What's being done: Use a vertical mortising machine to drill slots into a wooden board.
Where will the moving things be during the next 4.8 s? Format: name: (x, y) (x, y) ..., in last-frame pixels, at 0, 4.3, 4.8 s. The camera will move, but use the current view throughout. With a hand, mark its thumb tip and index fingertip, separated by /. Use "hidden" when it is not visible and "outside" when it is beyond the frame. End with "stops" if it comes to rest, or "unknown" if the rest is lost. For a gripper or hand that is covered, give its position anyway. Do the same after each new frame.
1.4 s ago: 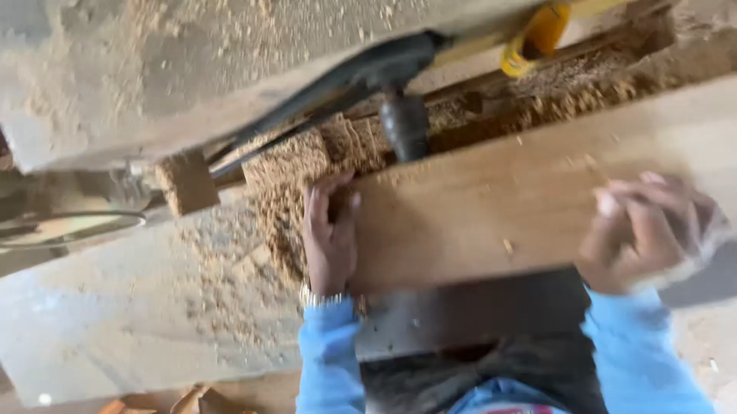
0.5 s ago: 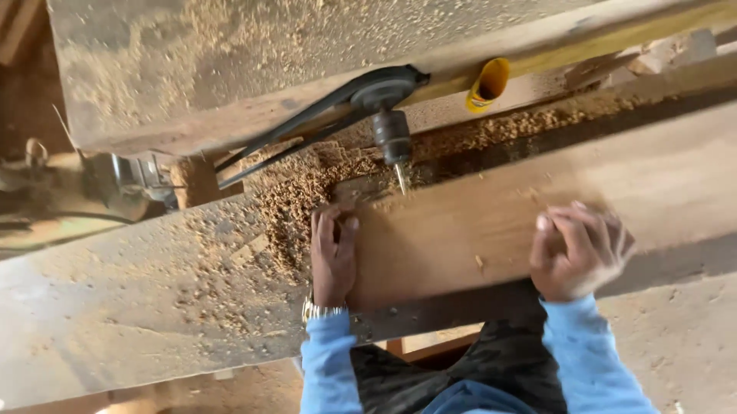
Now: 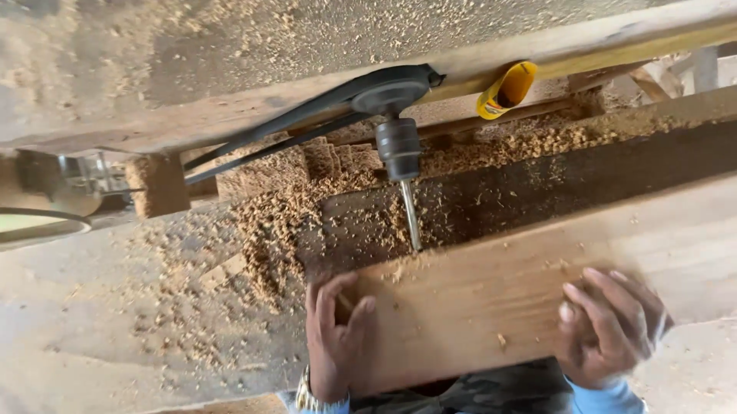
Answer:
long wooden board: (541, 287) (497, 309) (504, 301)
right hand: (572, 302)/(571, 290) (573, 305)/(584, 302) (575, 298)/(574, 296)

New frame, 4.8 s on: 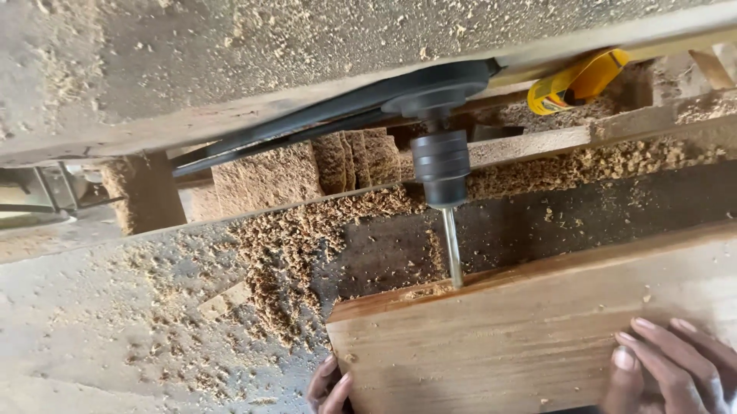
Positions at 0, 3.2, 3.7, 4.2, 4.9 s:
long wooden board: (536, 334) outside outside (634, 283) (574, 310)
right hand: (632, 349)/(630, 345) (668, 332)/(666, 324) (680, 327)/(677, 315) (661, 315)/(655, 306) (656, 294)/(648, 305)

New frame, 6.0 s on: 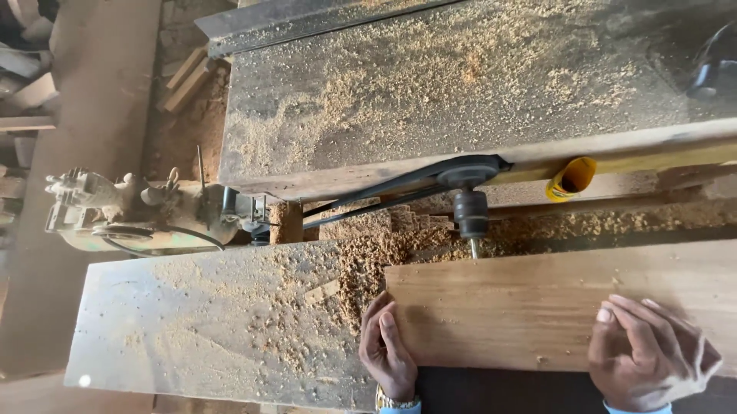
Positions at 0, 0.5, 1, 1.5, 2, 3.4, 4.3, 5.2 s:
long wooden board: (558, 310) (578, 318) (610, 338) (595, 347) (560, 310) (532, 305) (569, 331) (660, 359)
left hand: (388, 316)/(398, 305) (423, 294)/(408, 269) (420, 298)/(413, 283) (397, 327)/(389, 298) (376, 339)/(387, 321) (351, 342)/(367, 325) (412, 286)/(402, 258) (414, 295)/(399, 270)
right hand: (619, 300)/(617, 309) (618, 311)/(616, 320) (610, 335)/(607, 335) (606, 344)/(598, 345) (592, 311)/(591, 315) (595, 306)/(592, 305) (595, 337)/(593, 337) (581, 367)/(594, 367)

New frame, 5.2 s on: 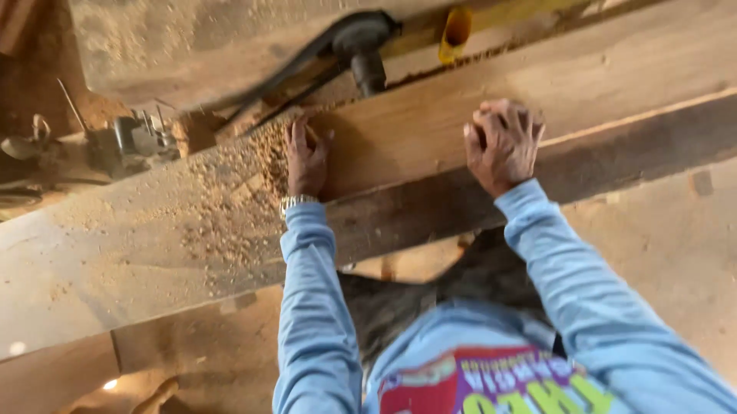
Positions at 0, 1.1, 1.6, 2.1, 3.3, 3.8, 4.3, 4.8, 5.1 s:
long wooden board: (524, 98) (475, 93) (451, 114) (429, 142) (420, 143) (420, 139) (419, 133) (417, 126) (417, 122)
left hand: (330, 132)/(310, 111) (325, 138)/(306, 119) (335, 153)/(309, 133) (340, 170)/(316, 156) (338, 164)/(316, 156) (338, 161)/(316, 151) (335, 154)/(313, 143) (333, 148)/(309, 132) (331, 142)/(309, 129)
right hand: (468, 123)/(476, 116) (457, 112)/(457, 109) (462, 134)/(461, 129) (477, 150)/(484, 150) (481, 149)/(492, 144) (482, 147)/(494, 145) (481, 141)/(490, 140) (479, 135)/(487, 135) (479, 130)/(485, 130)

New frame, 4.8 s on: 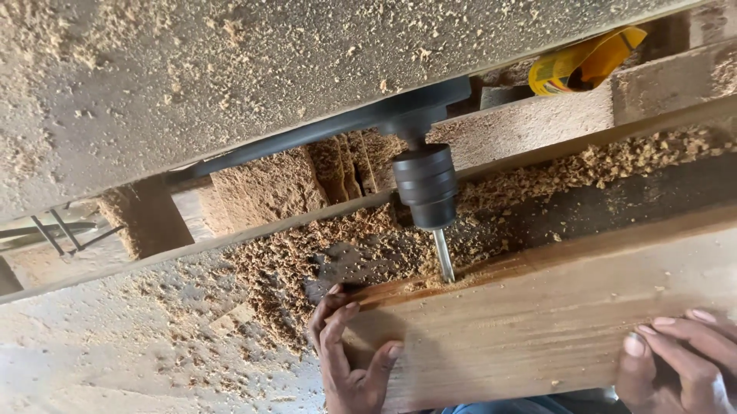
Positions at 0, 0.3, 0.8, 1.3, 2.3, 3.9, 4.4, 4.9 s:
long wooden board: (541, 320) (544, 319) (551, 316) (555, 312) (563, 305) (545, 344) (538, 335) (547, 323)
left hand: (401, 346)/(359, 306) (399, 343)/(359, 300) (404, 339)/(362, 294) (401, 333)/(360, 283) (403, 321)/(361, 267) (411, 367)/(377, 332) (412, 358)/(377, 321) (409, 341)/(374, 302)
right hand: (639, 335)/(654, 339) (642, 330)/(657, 339) (654, 328)/(664, 332) (655, 325)/(662, 326) (681, 312)/(679, 318) (650, 357)/(665, 345) (646, 371)/(662, 336) (651, 356)/(677, 324)

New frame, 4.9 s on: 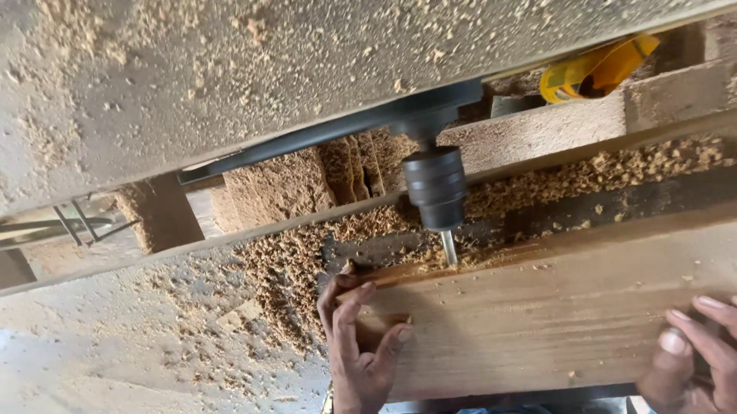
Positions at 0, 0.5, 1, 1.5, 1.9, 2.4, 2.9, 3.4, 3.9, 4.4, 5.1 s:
long wooden board: (547, 313) (563, 296) (566, 285) (630, 310) (570, 366) (544, 375) (554, 351) (573, 358) (619, 378) (661, 402) (572, 367)
pile of wood shavings: (286, 285) (286, 285) (286, 285) (286, 285) (286, 285) (286, 285) (284, 244) (182, 285) (133, 307) stops
left hand: (409, 327)/(375, 288) (405, 313)/(369, 267) (401, 300)/(360, 251) (399, 298)/(358, 251) (401, 374)/(367, 335) outside/(350, 373) (163, 311)/(169, 290) (232, 284)/(213, 258) (319, 251)/(285, 211) (299, 256)/(272, 222) outside/(576, 410)
right hand: (656, 352)/(680, 318) (672, 304)/(676, 304) (696, 295)/(692, 293) (685, 310)/(681, 302) (662, 361)/(658, 354) (654, 351)/(648, 346) (666, 355)/(660, 351) (698, 369)/(693, 362) (704, 395)/(687, 378) outside/(696, 398) (650, 365)/(650, 358)

